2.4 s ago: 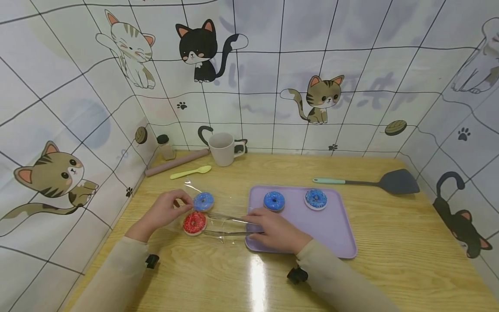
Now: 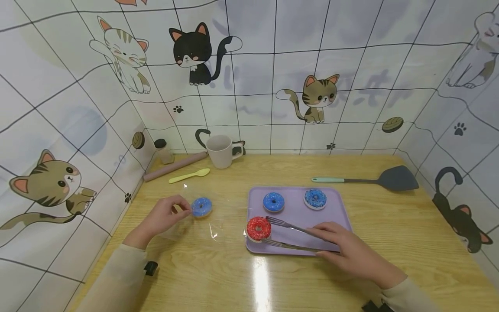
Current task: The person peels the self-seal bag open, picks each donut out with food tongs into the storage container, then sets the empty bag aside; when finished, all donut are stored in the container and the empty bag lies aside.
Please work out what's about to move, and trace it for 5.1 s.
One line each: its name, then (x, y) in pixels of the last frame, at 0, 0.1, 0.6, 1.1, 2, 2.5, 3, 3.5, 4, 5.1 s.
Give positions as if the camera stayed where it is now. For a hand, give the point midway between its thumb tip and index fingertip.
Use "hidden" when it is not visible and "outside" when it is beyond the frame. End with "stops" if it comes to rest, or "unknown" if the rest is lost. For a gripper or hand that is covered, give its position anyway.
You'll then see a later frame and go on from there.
metal food tongs: (300, 238) (306, 237) (337, 235) (360, 236) (358, 233) (315, 227) (277, 226) (254, 218) (239, 215) (241, 217)
red sprinkled donut: (259, 229) (263, 228) (293, 225) (314, 224) (318, 222) stops
right hand: (314, 243) (320, 243) (353, 241) (375, 244) (369, 238) (327, 232) (290, 229) (266, 222) (251, 218) (252, 219)

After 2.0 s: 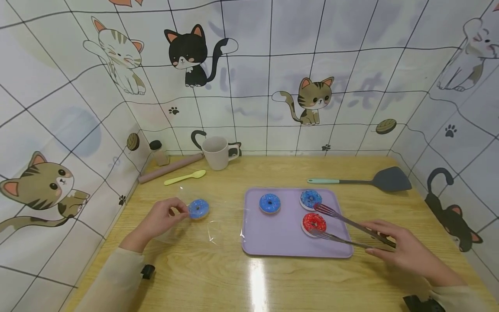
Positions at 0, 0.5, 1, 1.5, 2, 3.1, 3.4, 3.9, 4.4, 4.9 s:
metal food tongs: (353, 233) (311, 228) (274, 227) (251, 219) (235, 217) (237, 219) (251, 223) (277, 228) (301, 237) (313, 240)
blue frosted donut: (198, 209) (198, 209) (198, 209) (198, 209) (198, 209) (204, 212) (214, 216) (238, 220) (260, 225) (271, 229)
right hand: (364, 238) (323, 233) (286, 230) (262, 223) (247, 219) (248, 221) (261, 226) (287, 234) (311, 241) (323, 246)

